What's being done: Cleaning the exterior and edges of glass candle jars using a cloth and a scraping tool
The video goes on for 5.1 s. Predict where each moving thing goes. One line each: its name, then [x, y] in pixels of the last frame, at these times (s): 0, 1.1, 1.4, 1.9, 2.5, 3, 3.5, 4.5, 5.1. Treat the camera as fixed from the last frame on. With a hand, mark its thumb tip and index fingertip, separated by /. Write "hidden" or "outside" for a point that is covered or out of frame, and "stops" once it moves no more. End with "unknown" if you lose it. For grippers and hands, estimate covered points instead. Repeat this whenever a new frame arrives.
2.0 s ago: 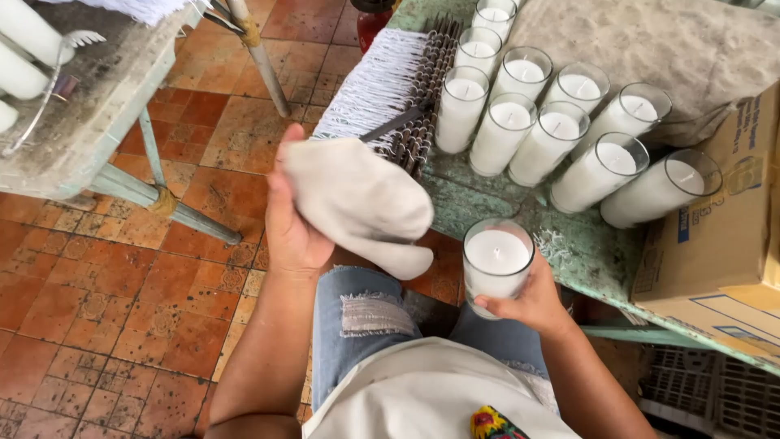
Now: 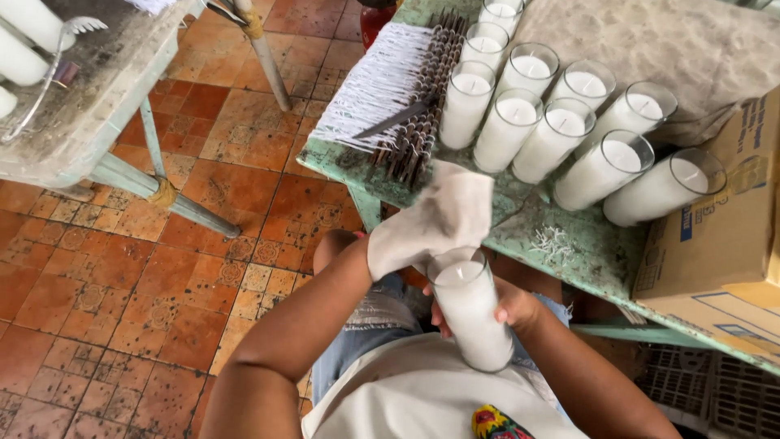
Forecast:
white candle in glass jar: [470, 311] [483, 314] [488, 316] [484, 277] [488, 329] [489, 279] [493, 268] [477, 322] [490, 270]
beige wiping cloth: [439, 217] [445, 245] [460, 239] [443, 229] [462, 242] [450, 225] [424, 185] [467, 258] [459, 235]
left hand: [446, 206]/[429, 191] [454, 199]/[449, 206] [473, 188]/[469, 201] [470, 189]/[465, 207] [483, 211]/[476, 229] [482, 217]/[474, 230] [456, 229]/[449, 236] [483, 272]/[492, 267] [487, 228]/[483, 218]
right hand: [505, 318]/[433, 281] [513, 300]/[452, 273] [502, 316]/[453, 275] [469, 308]/[473, 246] [512, 325]/[448, 276] [470, 310]/[479, 246] [474, 296]/[501, 242] [484, 337]/[463, 283] [469, 295]/[490, 231]

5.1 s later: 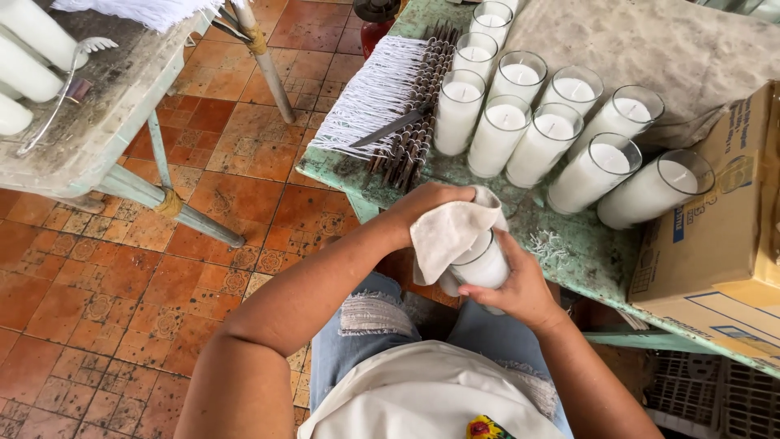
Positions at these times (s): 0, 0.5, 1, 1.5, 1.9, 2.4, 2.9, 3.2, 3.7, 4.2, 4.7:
white candle in glass jar: [483, 268] [493, 248] [494, 255] [488, 291] [495, 347] [509, 317] [478, 307] [464, 294] [460, 276] [465, 276] [468, 275]
beige wiping cloth: [451, 234] [442, 207] [440, 243] [452, 235] [500, 261] [436, 190] [472, 228] [472, 233] [468, 218] [464, 207] [474, 229]
left hand: [478, 227]/[474, 217] [456, 193]/[457, 191] [472, 232]/[469, 217] [479, 244]/[454, 238] [513, 291]/[481, 270] [405, 175]/[425, 160] [493, 234]/[474, 245] [497, 218]/[469, 233] [496, 193]/[469, 209] [482, 174]/[467, 213] [504, 190]/[478, 211]
right hand: [462, 293]/[483, 230] [471, 273]/[513, 223] [467, 279]/[511, 221] [474, 323]/[474, 263] [465, 361]/[444, 305] [490, 311]/[445, 283] [508, 279]/[443, 276] [472, 282]/[462, 243] [451, 276]/[471, 220] [455, 295]/[458, 226] [460, 272]/[507, 198]

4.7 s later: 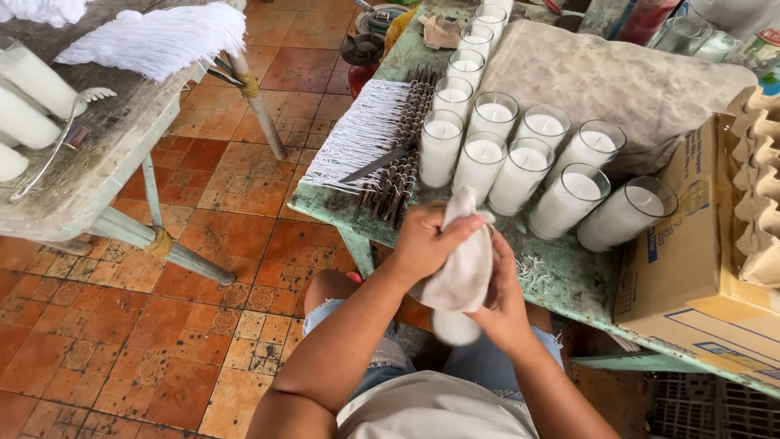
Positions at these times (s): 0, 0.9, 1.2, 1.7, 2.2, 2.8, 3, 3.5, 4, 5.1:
white candle in glass jar: [458, 305] [538, 282] [525, 293] [482, 246] [499, 227] [730, 84] [707, 98] [671, 128] [641, 155] [643, 168]
beige wiping cloth: [461, 260] [409, 262] [412, 253] [440, 276] [439, 244] stops
left hand: [486, 221]/[463, 242] [381, 207]/[405, 202] [397, 232]/[415, 226] [444, 242]/[454, 237] [436, 217]/[445, 212] [440, 215]/[437, 218] [438, 216]/[435, 221] [435, 219]/[432, 225] [435, 219]/[433, 223] [436, 219]/[436, 219]
right hand: [450, 301]/[491, 228] [482, 286]/[575, 247] [473, 282]/[577, 262] [447, 279]/[506, 219] [506, 264]/[517, 191] [723, 120]/[764, 34] [703, 119]/[742, 53] [666, 138]/[700, 83] [631, 166]/[663, 121] [650, 123]/[676, 95]

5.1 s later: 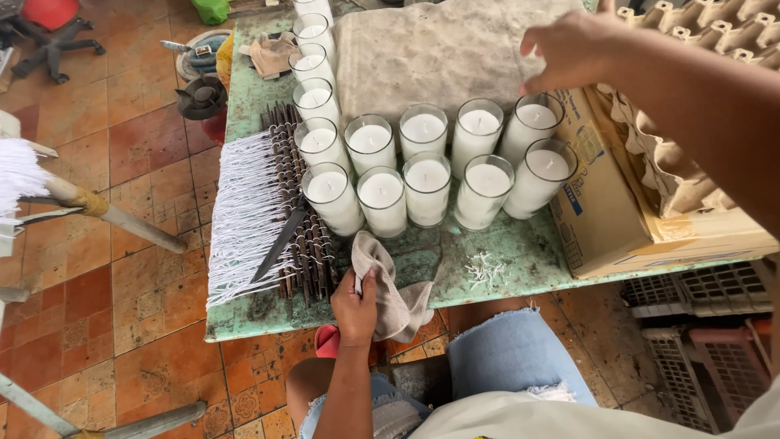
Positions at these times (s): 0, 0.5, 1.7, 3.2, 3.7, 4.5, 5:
beige wiping cloth: [390, 293] [393, 293] [394, 292] [361, 293] [332, 409] [352, 296] [376, 287]
left hand: [369, 273]/[370, 271] [375, 272]/[370, 278] [376, 276]/[370, 284] [402, 328]/[385, 319] [277, 362]/[282, 341] [294, 298]/[315, 298] [406, 291]/[401, 265]
right hand: [517, 93]/[525, 52] [524, 247]/[535, 203] [571, 185]/[550, 205] [419, 316]/[408, 285] [415, 301]/[402, 299] [432, 274]/[411, 270] [452, 278]/[469, 248]

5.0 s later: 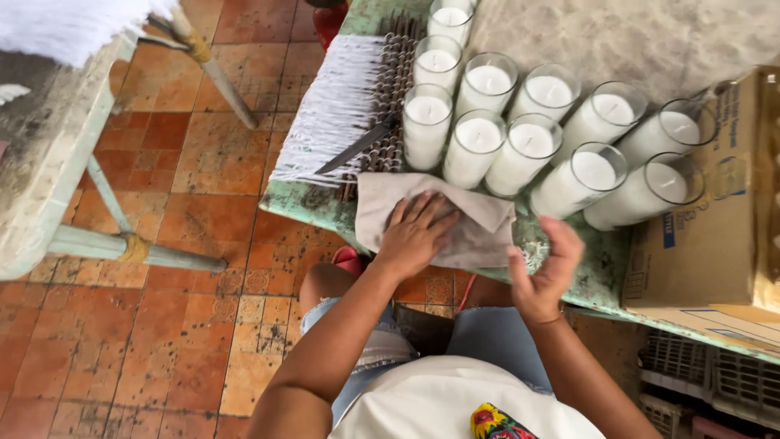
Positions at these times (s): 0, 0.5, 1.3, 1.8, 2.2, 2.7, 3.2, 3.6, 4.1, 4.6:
white candle in glass jar: [576, 182] [576, 181] [446, 201] [448, 204] [448, 210] [449, 209] stops
metal scraping knife blade: [356, 149] [356, 149] [356, 149] [356, 149] [356, 149] [365, 141] [365, 137] [369, 134] [323, 107] [289, 193]
left hand: [453, 240]/[458, 215] [457, 254]/[458, 219] [432, 219]/[422, 188] [404, 227]/[400, 235] [371, 230]/[362, 231] [360, 154]/[352, 146] [364, 147]/[354, 138] [371, 143]/[360, 137] [323, 107]/[314, 107] [274, 185]/[282, 177]
right hand: [508, 245]/[540, 225] [532, 178]/[617, 171] [416, 220]/[462, 176] [421, 230]/[469, 180] [430, 233]/[465, 171] [434, 232]/[463, 177] [431, 232]/[460, 180] [431, 233]/[460, 180] [432, 236]/[460, 179] [423, 227]/[459, 176]

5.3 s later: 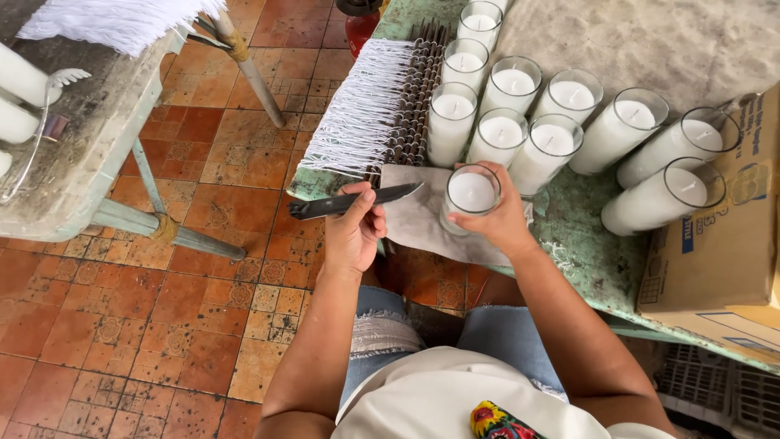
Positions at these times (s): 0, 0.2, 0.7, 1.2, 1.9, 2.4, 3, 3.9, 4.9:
white candle in glass jar: [469, 200] [471, 199] [474, 210] [475, 214] [472, 215] [470, 214] stops
metal scraping knife blade: [356, 200] [358, 207] [405, 217] [425, 220] [417, 224] [426, 225] [429, 227] stops
left hand: [370, 192]/[369, 186] [383, 196]/[378, 189] [431, 202]/[441, 193] [448, 203]/[459, 193] [438, 203]/[453, 193] [444, 204]/[459, 198] [453, 206]/[468, 203] [461, 208]/[475, 209] [462, 221]/[469, 222]
right hand: [441, 222]/[470, 169] [436, 214]/[485, 167] [438, 220]/[490, 183] [438, 221]/[494, 182] [435, 223]/[492, 188] [437, 221]/[489, 188] [439, 224]/[488, 187] [439, 241]/[474, 185] [453, 257]/[460, 196]

